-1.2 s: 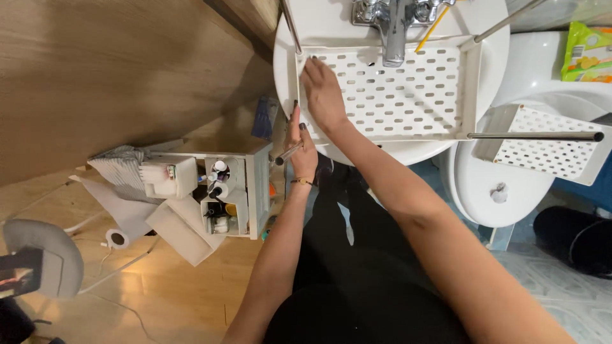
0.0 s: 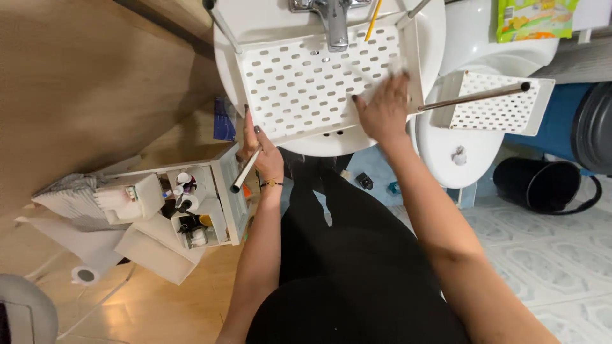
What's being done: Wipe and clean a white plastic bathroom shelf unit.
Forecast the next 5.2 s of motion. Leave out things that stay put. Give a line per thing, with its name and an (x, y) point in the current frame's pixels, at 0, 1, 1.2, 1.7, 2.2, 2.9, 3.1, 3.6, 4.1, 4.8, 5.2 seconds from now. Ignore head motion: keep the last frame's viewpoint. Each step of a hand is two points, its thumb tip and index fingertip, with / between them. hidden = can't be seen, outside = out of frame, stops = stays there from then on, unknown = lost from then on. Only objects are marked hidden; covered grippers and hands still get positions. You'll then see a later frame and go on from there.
white perforated shelf tray with metal legs: (325, 81) (338, 82) (339, 80) (342, 84) (341, 82) (331, 83) (333, 87) (335, 95) (335, 91) (335, 88) (324, 88)
crumpled white paper towel: (390, 76) (273, 122) (269, 116) (262, 66) (275, 79) (353, 107) (372, 113) (329, 119) (376, 119) (287, 67) (411, 39)
right hand: (362, 98)/(396, 83) (284, 141)/(275, 137) (285, 129)/(275, 128) (276, 109)/(264, 91) (276, 94)/(266, 69) (396, 104)/(403, 103) (388, 114)/(389, 114) (346, 129)/(349, 115) (397, 129)/(395, 127) (300, 93)/(291, 74) (397, 56)/(403, 46)

